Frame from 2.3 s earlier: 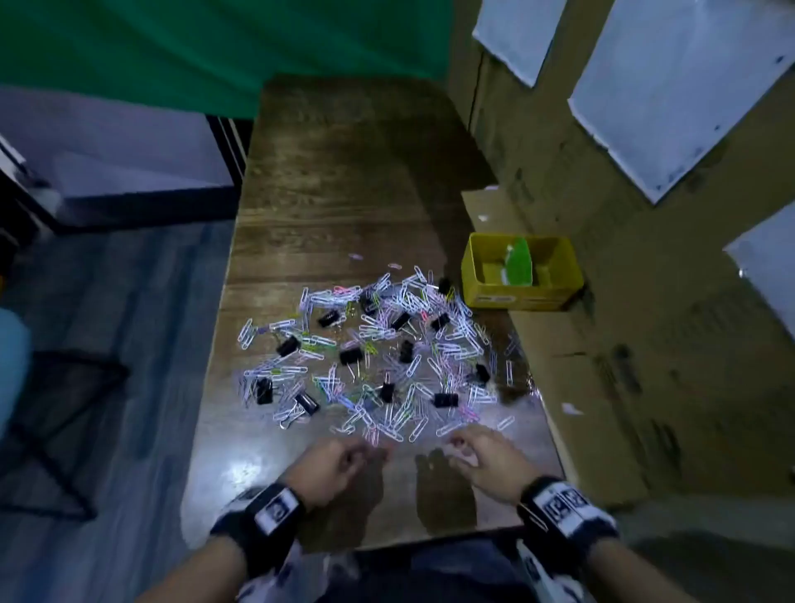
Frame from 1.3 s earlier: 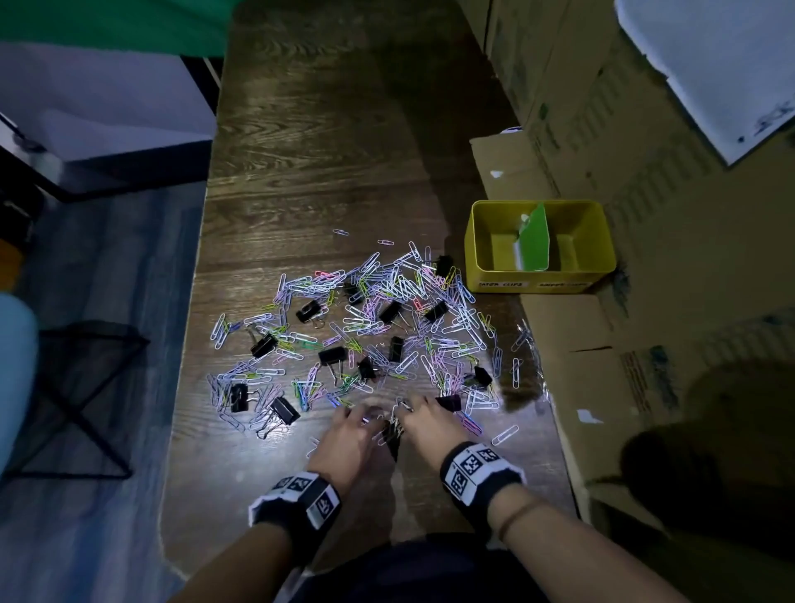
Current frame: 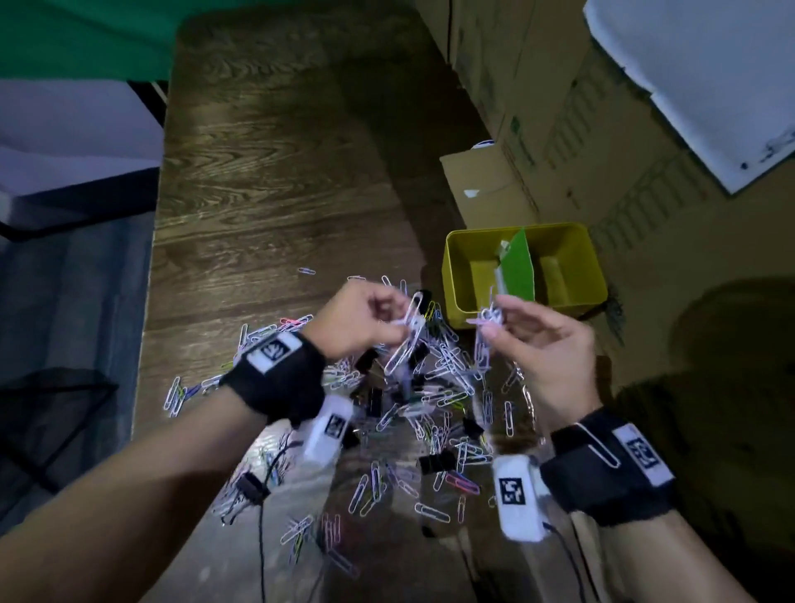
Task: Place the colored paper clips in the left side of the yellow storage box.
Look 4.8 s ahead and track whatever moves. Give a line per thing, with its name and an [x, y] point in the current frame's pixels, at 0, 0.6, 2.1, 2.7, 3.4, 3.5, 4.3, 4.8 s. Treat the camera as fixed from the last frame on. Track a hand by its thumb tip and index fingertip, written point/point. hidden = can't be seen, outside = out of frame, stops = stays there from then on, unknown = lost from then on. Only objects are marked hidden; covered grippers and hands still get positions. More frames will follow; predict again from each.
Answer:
bunch of colored paper clips: [484, 328] [510, 247] [472, 298] [472, 298] [472, 298] hidden hidden hidden
bunch of colored paper clips: hidden hidden hidden [443, 363] [466, 323] [486, 302] [481, 283] hidden
left hand: [408, 338]/[408, 328] [477, 278]/[477, 274] [383, 318]/[393, 284] [425, 352]/[433, 350] [443, 283]/[442, 269] [460, 253]/[458, 239] [452, 311]/[459, 310] [410, 387]/[416, 364]
right hand: [484, 340]/[492, 301] [509, 236]/[522, 214] [454, 384]/[481, 341] [462, 379]/[456, 361] [483, 333]/[498, 305] [497, 312]/[516, 283] [473, 276]/[472, 251] [470, 459]/[454, 426]

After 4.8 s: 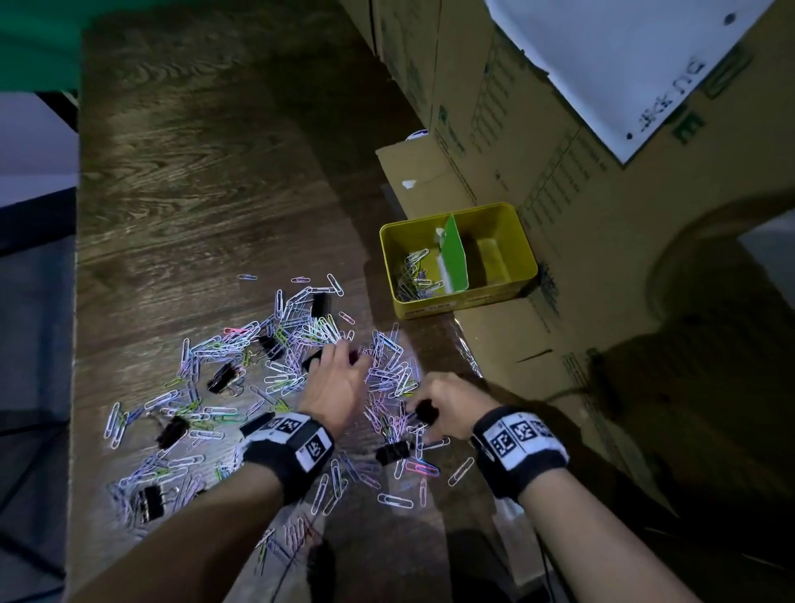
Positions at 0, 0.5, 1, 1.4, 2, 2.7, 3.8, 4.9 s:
black binder clip: [426, 412] [508, 359] [515, 362] stops
black binder clip: [393, 453] [393, 453] [393, 453] [393, 453] [393, 453] [393, 453] [378, 424] [342, 388]
bunch of colored paper clips: hidden hidden [407, 391] [397, 394] [428, 363] [448, 229] hidden hidden
bunch of colored paper clips: hidden hidden hidden hidden [359, 345] [422, 253] hidden hidden
left hand: [362, 380]/[367, 356] [374, 372]/[384, 331] [401, 409]/[410, 357] [377, 393]/[386, 390] [360, 341]/[357, 333] [417, 268]/[423, 266] [379, 427]/[391, 415] [406, 439]/[418, 405]
right hand: [425, 442]/[408, 412] [510, 368]/[498, 362] [406, 427]/[441, 373] [414, 406]/[412, 390] [430, 375]/[432, 357] [448, 241]/[456, 225] [427, 434]/[443, 432] [418, 447]/[428, 401]

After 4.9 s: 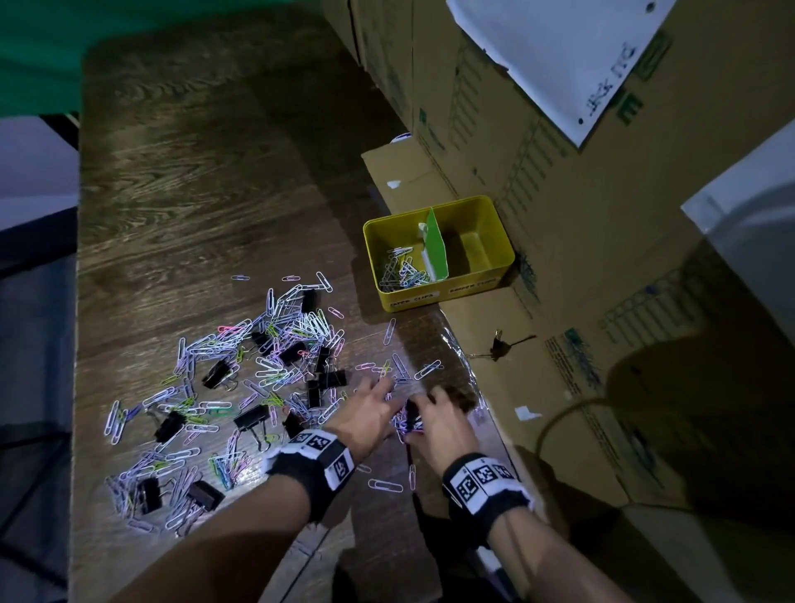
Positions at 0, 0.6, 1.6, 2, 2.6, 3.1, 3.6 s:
bunch of colored paper clips: [405, 420] [405, 419] [435, 242] [406, 251] hidden hidden hidden
bunch of colored paper clips: hidden [379, 416] [398, 245] hidden hidden hidden hidden
bunch of colored paper clips: hidden hidden hidden hidden [404, 407] [390, 438] [385, 441]
left hand: [394, 426]/[406, 393] [375, 421]/[374, 418] [394, 250]/[403, 238] [375, 281]/[384, 286] [393, 412]/[404, 386] [371, 450]/[386, 416] [365, 434]/[371, 425]
right hand: [407, 433]/[415, 389] [416, 423]/[417, 411] [429, 255]/[439, 237] [402, 252]/[405, 242] [402, 420]/[409, 358] [396, 466]/[397, 415] [409, 446]/[406, 438]

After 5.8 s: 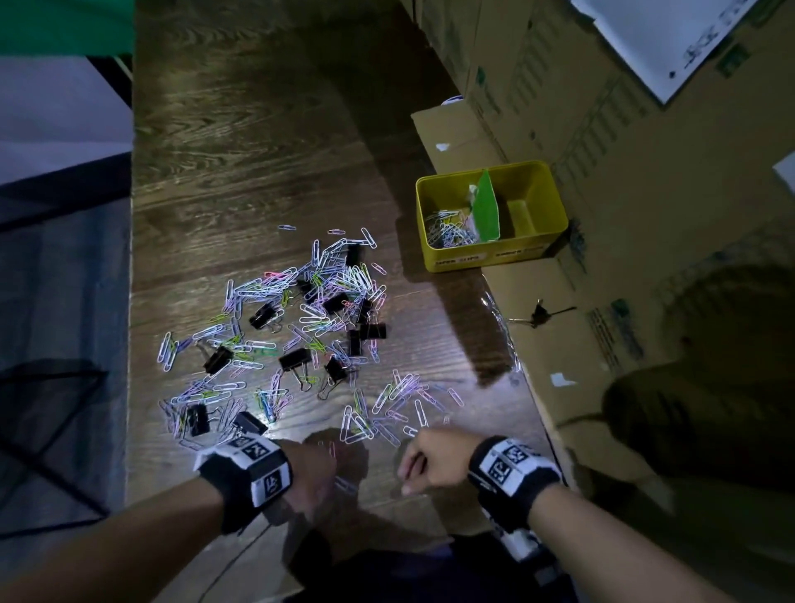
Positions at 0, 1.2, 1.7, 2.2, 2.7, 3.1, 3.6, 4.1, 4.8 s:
bunch of colored paper clips: [395, 405] [412, 408] [401, 398] [425, 389] [483, 273] [480, 196] [453, 221] hidden hidden
bunch of colored paper clips: hidden hidden hidden [389, 387] [455, 220] [454, 211] hidden hidden hidden
bunch of colored paper clips: hidden hidden hidden hidden [399, 396] [399, 396] [399, 396] [406, 401] [395, 412]
left hand: [313, 501]/[318, 494] [387, 426]/[410, 375] [387, 406]/[386, 408] [381, 392]/[383, 387] [448, 227]/[447, 221] [445, 233]/[451, 227] [379, 364]/[382, 372] [379, 411]/[380, 422] [380, 413]/[400, 384]
right hand: [404, 494]/[403, 481] [403, 441]/[443, 372] [427, 419]/[417, 409] [432, 392]/[436, 374] [480, 276]/[487, 258] [478, 189]/[486, 173] [443, 224]/[448, 204] [423, 419]/[429, 409] [402, 425]/[408, 378]

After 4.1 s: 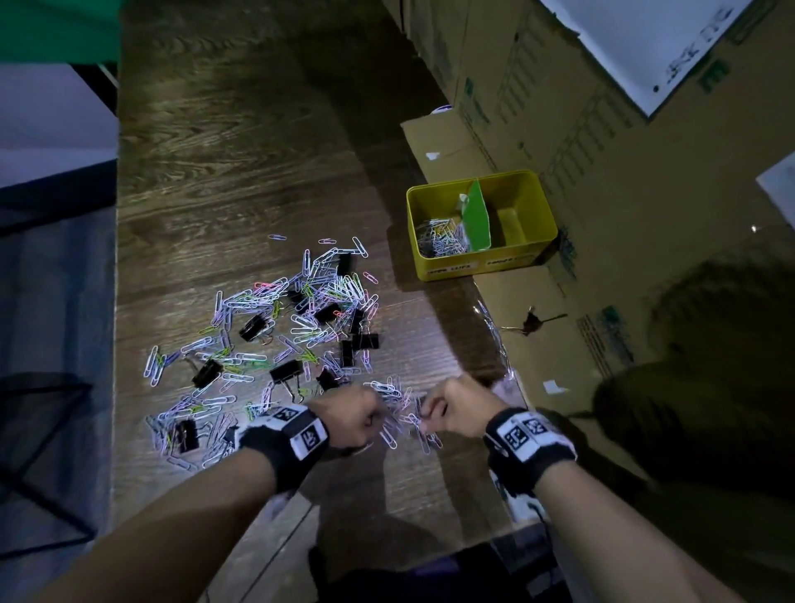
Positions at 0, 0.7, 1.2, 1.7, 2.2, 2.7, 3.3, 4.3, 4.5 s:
bunch of colored paper clips: [400, 413] [389, 423] [394, 413] [430, 387] [472, 257] [455, 195] hidden hidden hidden
bunch of colored paper clips: hidden hidden hidden [376, 384] [439, 217] hidden hidden hidden hidden
bunch of colored paper clips: hidden hidden hidden [392, 416] [392, 416] [392, 416] [408, 415] [388, 439] [387, 439]
left hand: [373, 424]/[374, 435] [374, 425]/[393, 395] [380, 412]/[384, 403] [379, 391]/[380, 383] [443, 218]/[439, 216] [425, 223]/[434, 218] [403, 405]/[411, 388] [365, 458]/[368, 453] [365, 460]/[364, 454]
right hand: [417, 430]/[423, 420] [396, 437]/[401, 389] [409, 422]/[407, 407] [416, 393]/[421, 379] [457, 259]/[469, 239] [444, 199]/[451, 187] [409, 360]/[410, 345] [418, 441]/[417, 442] [414, 445]/[413, 444]

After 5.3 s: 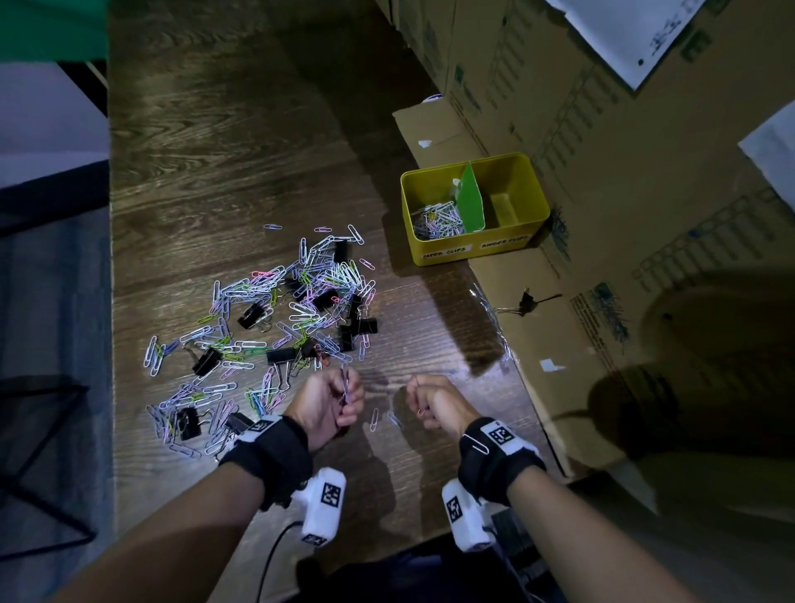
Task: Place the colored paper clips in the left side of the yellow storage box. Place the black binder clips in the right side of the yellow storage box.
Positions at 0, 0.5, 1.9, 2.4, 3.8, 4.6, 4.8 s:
black binder clip: [188, 423] [188, 423] hidden hidden [159, 328] [167, 325] [167, 325]
left hand: [346, 393]/[350, 390] [381, 400]/[362, 414] [435, 197]/[439, 199] [412, 201]/[424, 197] [166, 341]/[161, 318] [162, 386]/[177, 369] [173, 410]/[188, 391]
right hand: [419, 406]/[411, 402] [392, 420]/[400, 406] [455, 188]/[454, 207] [430, 197]/[430, 184] [219, 428]/[179, 399] [187, 435]/[182, 430] [211, 423]/[208, 421]

